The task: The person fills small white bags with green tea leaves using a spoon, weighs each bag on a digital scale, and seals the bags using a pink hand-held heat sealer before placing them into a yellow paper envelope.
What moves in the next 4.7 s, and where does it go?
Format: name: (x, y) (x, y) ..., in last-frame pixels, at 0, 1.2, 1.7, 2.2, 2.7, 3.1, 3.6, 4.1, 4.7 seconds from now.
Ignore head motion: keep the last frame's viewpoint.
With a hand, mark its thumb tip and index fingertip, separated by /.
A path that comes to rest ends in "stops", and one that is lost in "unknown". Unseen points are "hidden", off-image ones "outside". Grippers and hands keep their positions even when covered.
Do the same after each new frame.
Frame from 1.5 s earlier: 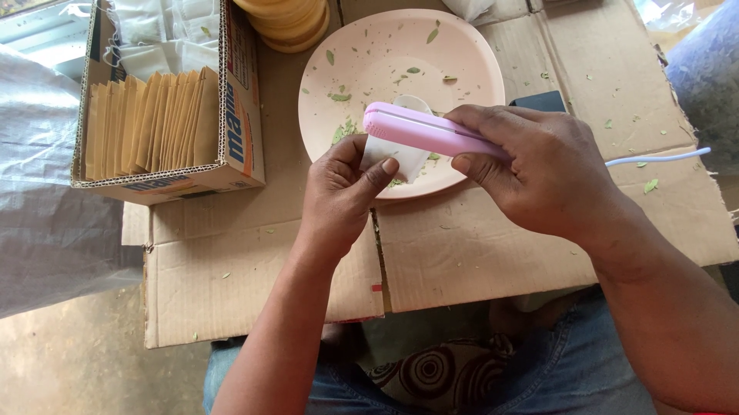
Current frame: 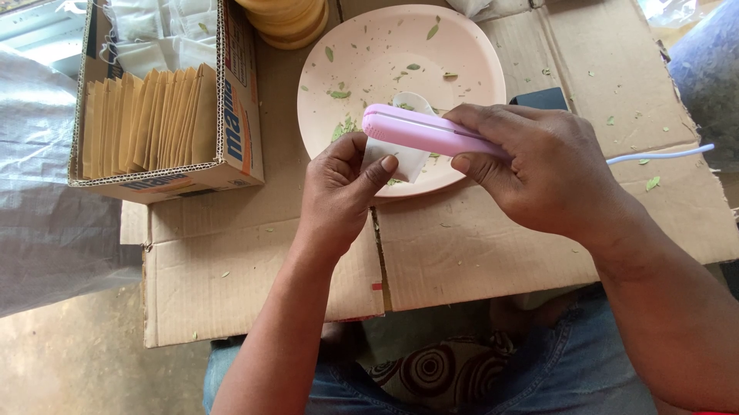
pink heat sealer: (445, 135) (443, 137) (442, 138) (438, 143) (467, 108) (642, 47) (633, 68) (639, 67) (639, 67)
white tea bag: (395, 156) (395, 159) (395, 160) (396, 163) (387, 156) (355, 192) (355, 197) (359, 190) (361, 197)
left hand: (394, 159)/(392, 150) (392, 158)/(393, 147) (390, 157)/(391, 144) (381, 151)/(383, 143) (369, 152)/(369, 146) (341, 186)/(341, 179) (343, 192)/(339, 202) (342, 183)/(332, 189) (342, 187)/(335, 197)
right hand: (455, 159)/(453, 110) (453, 161)/(451, 112) (453, 161)/(446, 114) (451, 166)/(444, 118) (476, 144)/(477, 88) (598, 70)/(625, 52) (604, 66)/(639, 35) outside outside

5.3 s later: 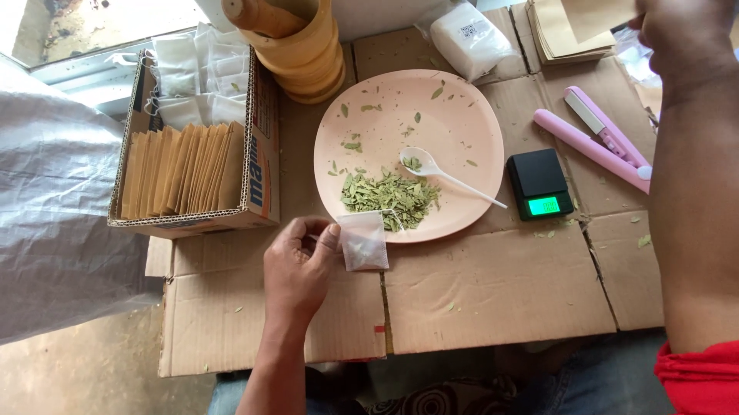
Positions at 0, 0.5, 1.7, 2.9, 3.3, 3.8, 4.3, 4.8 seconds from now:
white tea bag: (363, 241) (380, 272) stops
yellow paper envelope: (598, 14) (433, 110) (389, 207) (394, 207) (392, 208) (390, 211) stops
left hand: (336, 227)/(334, 232) (349, 202)/(337, 186) (401, 228)/(382, 165) (419, 224)/(388, 164) (408, 219)/(383, 167) (414, 220)/(382, 170) (408, 220)/(389, 176) (398, 223)/(384, 169)
right hand: (644, 31)/(649, 25) (484, 78)/(476, 69) (421, 196)/(431, 177) (407, 206)/(410, 212) (399, 218)/(384, 219) (408, 213)/(378, 200) (411, 206)/(403, 227) (395, 225)/(382, 230)

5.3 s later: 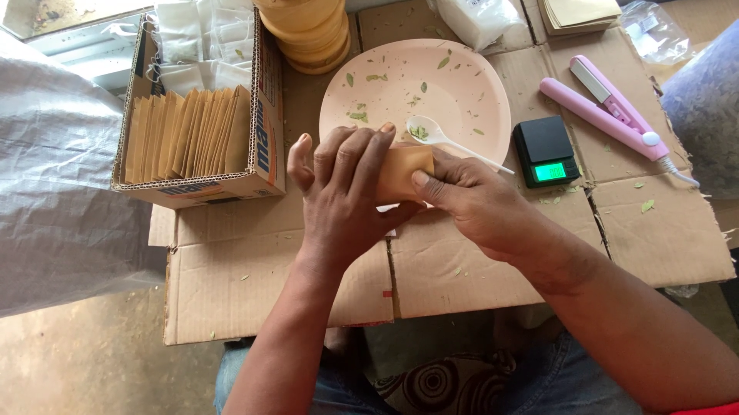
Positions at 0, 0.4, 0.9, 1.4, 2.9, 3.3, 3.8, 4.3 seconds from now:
white tea bag: (391, 232) (391, 232) (391, 232) (375, 212) (436, 153) (439, 151) (435, 156) (438, 169)
yellow paper envelope: (401, 173) (400, 175) (388, 175) (329, 172) (375, 178) (382, 173) (383, 173) (392, 176)
left hand: (426, 196)/(394, 125) (419, 186)/(400, 138) (405, 188)/(382, 138) (353, 195)/(315, 135) (394, 212)/(388, 144) (402, 215)/(394, 134) (401, 213)/(392, 134) (398, 217)/(401, 134)
right hand: (405, 171)/(399, 192) (399, 175)/(395, 204) (424, 150)/(383, 175) (379, 193)/(375, 165) (456, 126)/(460, 129) (458, 126)/(468, 126) (446, 138)/(462, 136) (432, 155)/(448, 152)

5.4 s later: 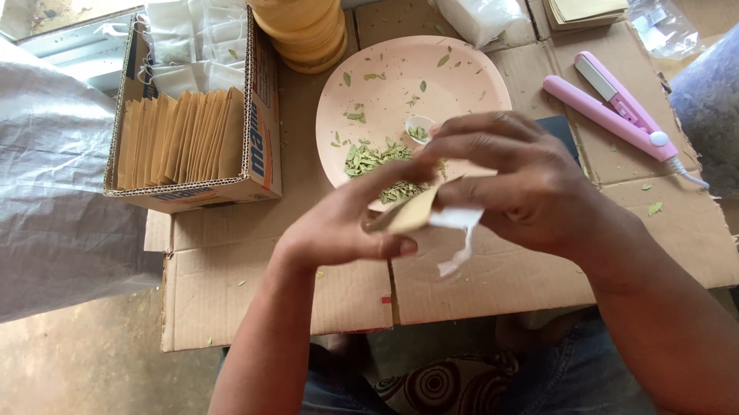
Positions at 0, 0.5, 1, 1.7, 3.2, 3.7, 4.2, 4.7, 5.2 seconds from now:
white tea bag: (455, 217) (413, 213) (400, 210) hidden hidden hidden hidden hidden hidden
yellow paper envelope: (406, 210) (386, 165) (374, 162) (373, 162) (382, 169) stops
left hand: (413, 249)/(435, 167) (337, 143)/(346, 117) (343, 137)/(356, 109) (332, 143)/(351, 115) (324, 139)/(354, 116) (324, 141)/(362, 117) stops
right hand: (434, 212)/(434, 198) (408, 184)/(417, 181) (418, 194)/(415, 190) (418, 193)/(424, 194) (437, 212)/(410, 198) (437, 220)/(396, 191) (431, 215)/(385, 185) (424, 207)/(398, 196) (426, 209)/(391, 190)

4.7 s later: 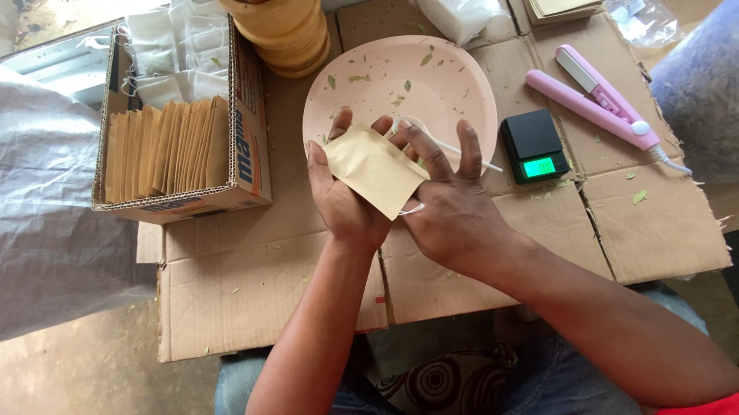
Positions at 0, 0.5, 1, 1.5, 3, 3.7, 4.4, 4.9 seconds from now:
yellow paper envelope: (373, 169) (371, 169) (371, 168) (367, 168) (357, 164) (342, 160) (344, 161) (356, 144)
left hand: (310, 140)/(347, 116) (308, 143)/(346, 115) (303, 140)/(343, 115) (301, 141)/(342, 116) (292, 140)/(333, 115) (269, 140)/(313, 109) (276, 142)/(318, 114) (293, 134)/(314, 102)
right hand: (411, 201)/(384, 191) (413, 203)/(378, 186) (410, 191)/(376, 193) (420, 199)/(391, 192) (404, 188)/(387, 192) (391, 200)/(376, 196) (382, 207)/(375, 201) (407, 178)/(394, 151)

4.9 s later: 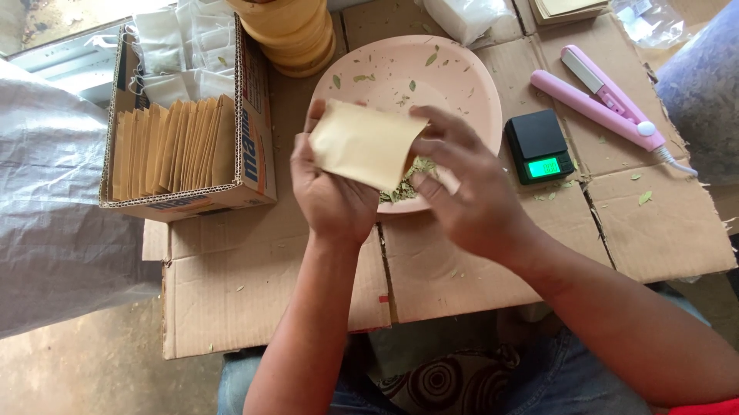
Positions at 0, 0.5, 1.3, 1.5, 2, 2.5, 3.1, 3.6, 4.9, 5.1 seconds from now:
pink heat sealer: (597, 100) (597, 100) (597, 100) (597, 100) (586, 96) (603, 67) (429, 175) (422, 175) stops
yellow paper envelope: (364, 144) (398, 159) (395, 196) (389, 192) (354, 187) (354, 198) (378, 207) (383, 210) stops
left hand: (301, 133)/(322, 101) (386, 194)/(351, 127) (381, 174)/(381, 175) (371, 169)/(374, 175) (331, 166)/(341, 174) (330, 175)/(338, 185) (354, 179)/(358, 195) (360, 180)/(369, 192) stops
right hand: (415, 178)/(402, 151) (436, 135)/(438, 123) (413, 160)/(414, 131) (424, 150)/(429, 115) (581, 145)/(603, 64) (606, 98)/(613, 61) (441, 195)/(428, 155) (434, 195)/(423, 161) stops

